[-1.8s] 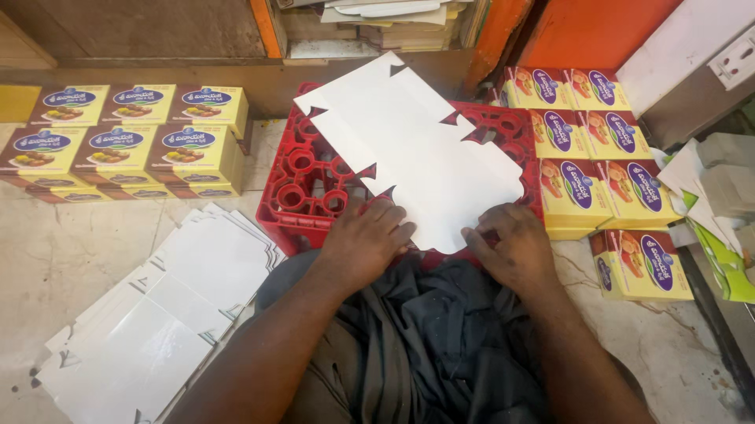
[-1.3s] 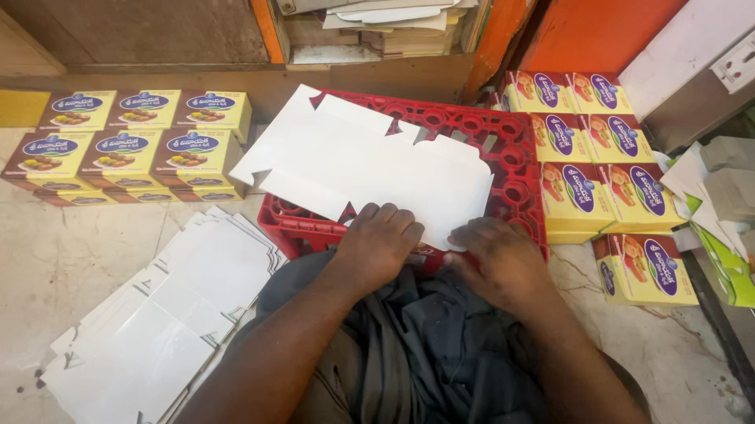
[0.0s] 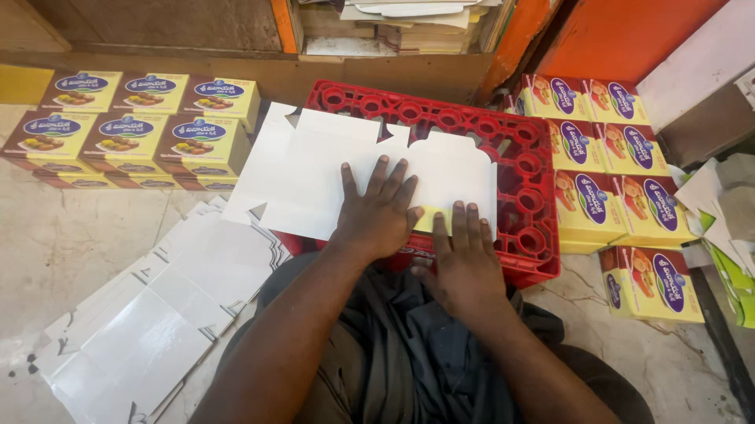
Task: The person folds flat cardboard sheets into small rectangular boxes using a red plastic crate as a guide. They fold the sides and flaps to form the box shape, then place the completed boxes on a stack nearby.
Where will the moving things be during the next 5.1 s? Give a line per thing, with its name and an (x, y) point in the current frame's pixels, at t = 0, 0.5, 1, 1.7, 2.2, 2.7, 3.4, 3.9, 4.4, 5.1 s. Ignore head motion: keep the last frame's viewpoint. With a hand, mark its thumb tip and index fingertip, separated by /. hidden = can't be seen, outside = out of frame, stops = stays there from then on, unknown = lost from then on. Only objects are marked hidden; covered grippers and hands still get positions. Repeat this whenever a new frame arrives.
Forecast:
white die-cut cardboard box blank with yellow and maroon print: (366, 177) (364, 182) (374, 187) (377, 188) (378, 187) (384, 187) (396, 188) (405, 192) (429, 183) (432, 186)
left hand: (419, 212)/(410, 178) (410, 214)/(406, 180) (411, 219)/(410, 186) (406, 272)/(403, 218) (407, 222)/(407, 203) (412, 221)/(398, 182) (401, 232)/(395, 182) (388, 248)/(389, 205) (380, 238)/(383, 235) (404, 216)/(405, 182)
right hand: (416, 268)/(443, 213) (412, 274)/(437, 217) (396, 282)/(420, 216) (426, 267)/(464, 213) (423, 267)/(465, 213) (408, 279)/(424, 214) (405, 277)/(421, 222) (407, 276)/(427, 220) (434, 262)/(451, 215) (405, 277)/(418, 216)

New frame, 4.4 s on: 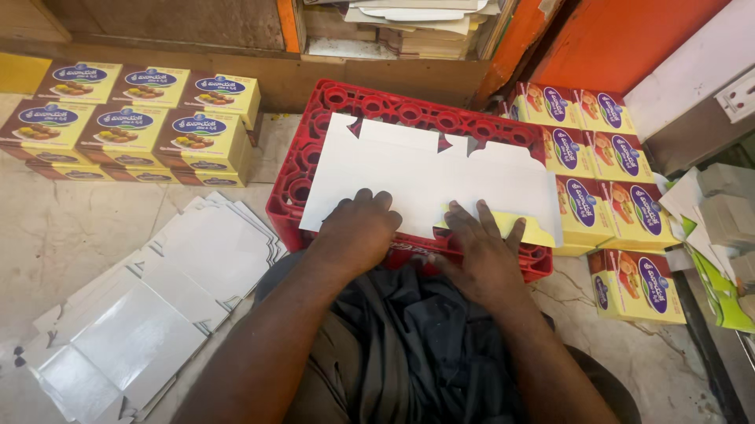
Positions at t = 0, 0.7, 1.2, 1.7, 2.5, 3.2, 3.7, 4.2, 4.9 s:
white die-cut cardboard box blank with yellow and maroon print: (432, 184) (435, 186) (439, 184) (453, 187) (470, 190) (480, 191) (480, 190) (474, 185) (474, 185)
left hand: (384, 235)/(386, 232) (407, 215)/(409, 182) (387, 211)/(378, 175) (393, 214)/(386, 177) (380, 230)/(370, 194) (384, 206)/(385, 192) (377, 224)/(374, 225) (403, 219)/(381, 165) (298, 155)/(283, 116)
right hand: (434, 260)/(452, 215) (406, 274)/(420, 215) (412, 262)/(424, 221) (409, 262)/(437, 217) (401, 272)/(416, 216) (409, 268)/(430, 215) (412, 261)/(436, 215) (479, 251)/(512, 193) (468, 215)/(486, 184)

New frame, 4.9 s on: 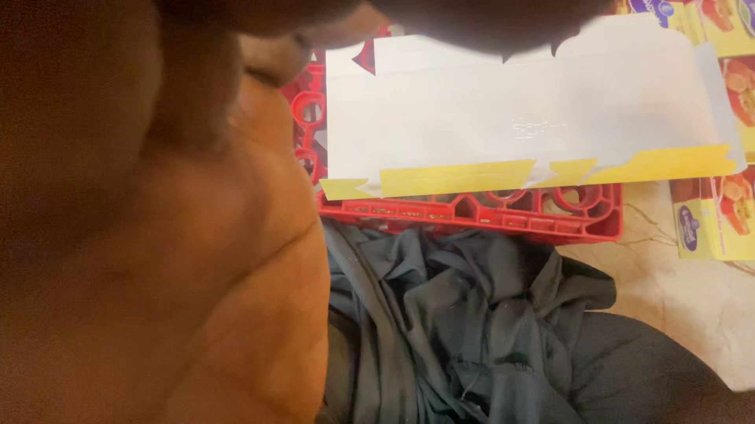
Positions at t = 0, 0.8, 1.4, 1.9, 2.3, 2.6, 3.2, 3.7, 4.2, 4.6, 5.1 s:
white die-cut cardboard box blank with yellow and maroon print: (525, 112) (525, 112) (525, 112) (524, 105) (454, 103) (454, 103) (450, 98) (479, 116) (456, 110) (422, 117) (509, 100)
left hand: (193, 187)/(187, 84) (214, 177)/(210, 102) (266, 245)/(256, 142) (598, 227)/(577, 147) (505, 178)/(473, 111) (468, 167)/(439, 99) (252, 356)/(239, 363) (247, 395)/(241, 376) (250, 412)/(254, 404) (273, 377)/(271, 370) (309, 344)/(293, 330)
right hand: (512, 152)/(537, 105) (558, 208)/(588, 154) (562, 192)/(598, 141) (577, 170)/(608, 129) (510, 172)/(534, 115) (506, 163)/(535, 113) (503, 167)/(533, 117) (542, 181)/(596, 133) (528, 190)/(565, 163) (459, 159)/(465, 121) (468, 177)/(495, 148)

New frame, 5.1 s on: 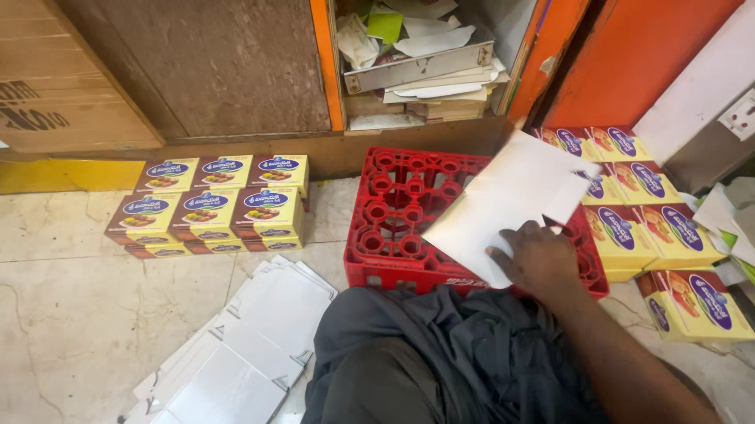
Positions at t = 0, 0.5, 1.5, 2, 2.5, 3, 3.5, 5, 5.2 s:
white die-cut cardboard box blank with yellow and maroon print: (514, 206) (520, 207) (517, 234) (518, 234) (515, 232) (517, 235) (520, 237) (503, 233) (503, 233)
left hand: (381, 390)/(362, 384) (472, 253)/(469, 251) (442, 239)/(432, 212) (425, 243)/(406, 213) (482, 269)/(455, 233) (483, 273)/(451, 237) (494, 290)/(465, 241) (486, 297)/(466, 243) (471, 280)/(459, 243)
right hand: (495, 255)/(509, 239) (512, 261)/(512, 237) (464, 300)/(468, 236) (465, 296)/(469, 240) (467, 296)/(468, 242) (472, 296)/(473, 245) (485, 301)/(477, 246) (486, 297)/(483, 250) (488, 295)/(487, 249)

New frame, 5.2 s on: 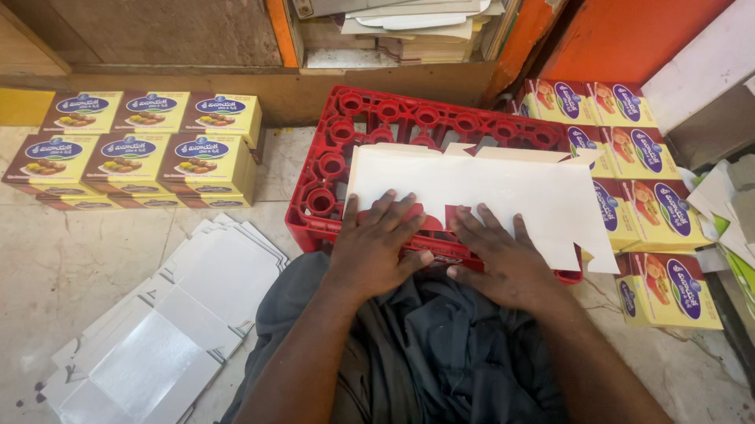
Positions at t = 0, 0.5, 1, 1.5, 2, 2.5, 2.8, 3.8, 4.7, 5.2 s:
white die-cut cardboard box blank with yellow and maroon print: (474, 204) (473, 204) (462, 206) (452, 199) (445, 199) (440, 199) (434, 193) (399, 206) (393, 202) (404, 195)
left hand: (430, 261)/(420, 215) (452, 278)/(421, 214) (453, 271)/(437, 220) (450, 258)/(430, 226) (452, 266)/(429, 221) (445, 260)/(428, 217) (446, 258)/(427, 217) (461, 271)/(451, 230) (454, 265)/(442, 235) (440, 254)/(431, 233)
right hand: (450, 276)/(454, 222) (449, 288)/(457, 225) (456, 271)/(460, 217) (488, 245)/(490, 237) (464, 244)/(473, 222) (449, 280)/(458, 218) (480, 286)/(497, 221) (531, 282)/(525, 234) (509, 253)/(508, 232) (505, 250)/(518, 249)

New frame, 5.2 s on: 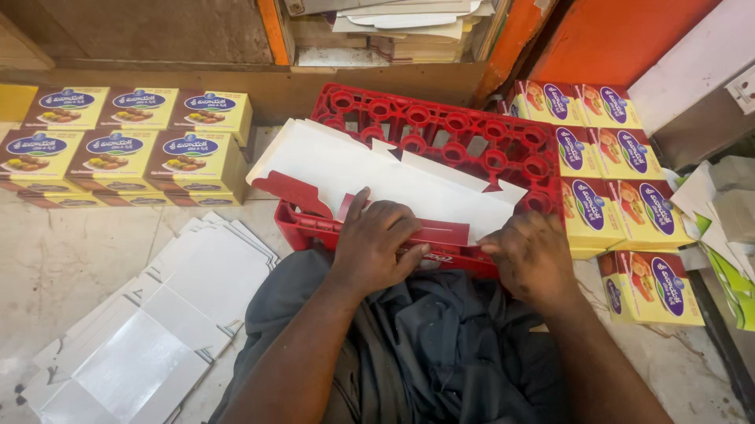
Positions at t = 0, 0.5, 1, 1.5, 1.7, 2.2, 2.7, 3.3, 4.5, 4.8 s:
white die-cut cardboard box blank with yellow and maroon print: (389, 192) (401, 196) (417, 213) (441, 242) (441, 240) (447, 216) (459, 259) (523, 242) (540, 216) (464, 224)
left hand: (425, 250)/(416, 229) (436, 267)/(429, 235) (389, 217)/(368, 201) (380, 193)/(346, 185) (390, 188)/(356, 191) (416, 234)/(412, 172) (470, 304)/(473, 219) (448, 254)/(439, 232) (443, 242)/(455, 245) (439, 240)/(461, 240)
right hand: (489, 245)/(502, 243) (464, 262)/(485, 227) (474, 292)/(462, 254) (420, 283)/(431, 232) (403, 285)/(432, 218) (412, 226)/(438, 154) (514, 209)/(512, 202) (547, 174)/(587, 159) (656, 171)/(613, 170) (506, 201)/(519, 179)

